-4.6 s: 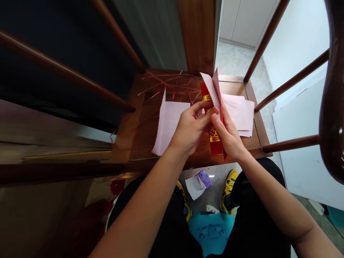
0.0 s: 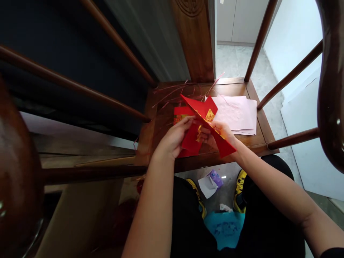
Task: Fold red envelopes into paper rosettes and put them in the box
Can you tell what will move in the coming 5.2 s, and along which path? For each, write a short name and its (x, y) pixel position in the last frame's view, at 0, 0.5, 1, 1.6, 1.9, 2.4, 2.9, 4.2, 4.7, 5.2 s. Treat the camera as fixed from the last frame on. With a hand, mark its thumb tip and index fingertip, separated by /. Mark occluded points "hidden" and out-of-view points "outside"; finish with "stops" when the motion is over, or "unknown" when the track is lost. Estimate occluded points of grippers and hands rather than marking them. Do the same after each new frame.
red envelope with gold print: (192, 136) (200, 137) (164, 107) (174, 130) (174, 130) (174, 130) hidden hidden hidden hidden
red envelope with gold print: (211, 123) (229, 135) (234, 128) (209, 117) (200, 111) (203, 115) hidden (176, 130) stops
red and gold envelope sheets with pink backs: (232, 113) (232, 113) (232, 113) (232, 113) (232, 113) (232, 113) (232, 113) (226, 113) (228, 104) (225, 137)
left hand: (193, 120)/(197, 118) (210, 123)/(213, 118) (170, 113)/(170, 114) (198, 115)/(193, 110) (198, 117)/(190, 110) (202, 109)/(194, 106) unknown
right hand: (206, 126)/(205, 125) (206, 121)/(214, 131) (215, 121)/(215, 123) (210, 116)/(215, 112) (210, 118)/(212, 109) (208, 120)/(210, 112) (208, 126)/(206, 123) (226, 127)/(224, 124) (248, 105)/(249, 95) (243, 141)/(244, 137)

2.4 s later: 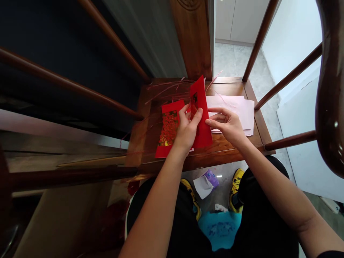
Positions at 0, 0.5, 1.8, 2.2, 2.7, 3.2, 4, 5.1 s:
red envelope with gold print: (200, 115) hidden (172, 130) stops
red and gold envelope sheets with pink backs: (228, 109) (228, 109) (224, 113) (227, 104) (223, 140) (229, 171) (223, 146) (214, 148)
right hand: (205, 120)/(207, 111) (204, 126)/(203, 123) (223, 127)/(221, 124) (246, 105)/(247, 96) (241, 142)/(241, 138) (249, 159)/(245, 155) unknown

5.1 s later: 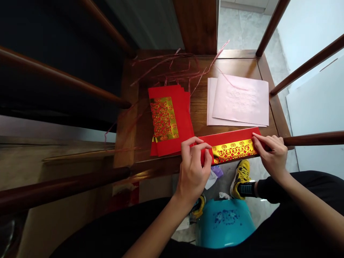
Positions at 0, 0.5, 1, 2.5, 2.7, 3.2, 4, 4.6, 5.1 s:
red and gold envelope sheets with pink backs: (228, 147) (229, 146) (228, 140) (234, 133) (231, 134) (231, 134) (231, 134) (231, 136) (232, 151)
left hand: (206, 150)/(210, 147) (201, 147)/(209, 143) (243, 147)/(245, 130) (231, 142)/(230, 124) (229, 140)/(229, 123) (231, 142)/(229, 123) (237, 145)/(231, 123) (220, 138)/(230, 123) (218, 159)/(230, 146)
right hand: (254, 139)/(251, 135) (253, 137)/(251, 135) (253, 135)/(252, 133) (236, 139)/(238, 125) (235, 137)/(234, 120) (235, 134)/(235, 117) (243, 133)/(237, 122) (237, 143)/(233, 125) (249, 148)/(242, 145)

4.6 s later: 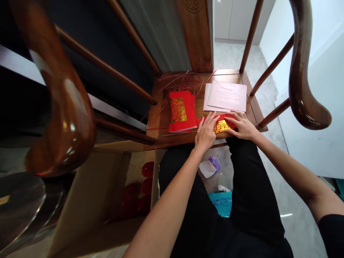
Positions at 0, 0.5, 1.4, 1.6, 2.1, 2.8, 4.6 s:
red and gold envelope sheets with pink backs: (221, 125) (221, 132) (213, 106) (211, 106) (209, 112) (209, 114) (218, 116)
left hand: (214, 126)/(220, 116) (212, 138)/(220, 130) (216, 113)/(215, 113) (217, 111)/(217, 113) (217, 112)/(214, 114) (216, 113)/(214, 115) (153, 85)/(155, 90)
right hand: (226, 129)/(223, 117) (232, 128)/(228, 127) (217, 111)/(217, 105) (213, 115)/(214, 109) (210, 120)/(210, 111) (211, 122)/(209, 113) (220, 109)/(222, 110)

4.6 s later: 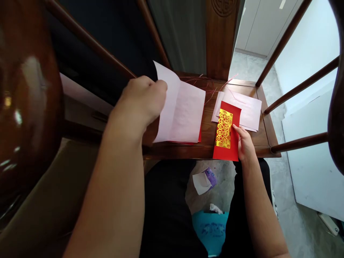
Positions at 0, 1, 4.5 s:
red envelope with gold print: (180, 108) (190, 117) hidden
left hand: (161, 87)/(162, 93) (232, 125)/(229, 123) (204, 105)/(189, 100)
right hand: (231, 124)/(232, 124) (241, 125)/(231, 123) (223, 124)/(221, 124)

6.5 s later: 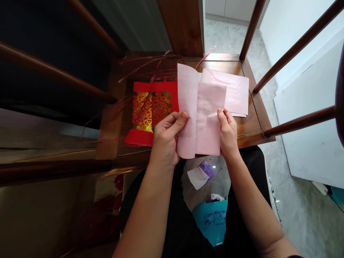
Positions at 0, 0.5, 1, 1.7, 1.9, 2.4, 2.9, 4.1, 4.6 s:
stack of folded red envelopes: (153, 113) (153, 113) (165, 115) (176, 102) (174, 106) (202, 115) (237, 115) (230, 128) (228, 128)
red and gold envelope sheets with pink backs: (200, 113) (199, 115) (182, 118) hidden hidden hidden hidden hidden hidden
red envelope with gold print: (142, 113) (142, 113) (153, 111) hidden hidden hidden hidden hidden hidden
left hand: (191, 113)/(184, 123) (192, 115)/(186, 104) (167, 118)/(146, 109) (179, 124)/(172, 112) (187, 127)/(182, 116) (215, 126)/(194, 101) (228, 139)/(229, 113) (224, 138)/(228, 124) (223, 136)/(228, 123)
right hand: (217, 107)/(213, 112) (211, 100)/(204, 101) (184, 115)/(191, 96) (190, 102)/(211, 89) (190, 106)/(207, 88) (199, 126)/(223, 93) (216, 119)/(228, 94) (225, 126)/(216, 98) (222, 128)/(212, 107)

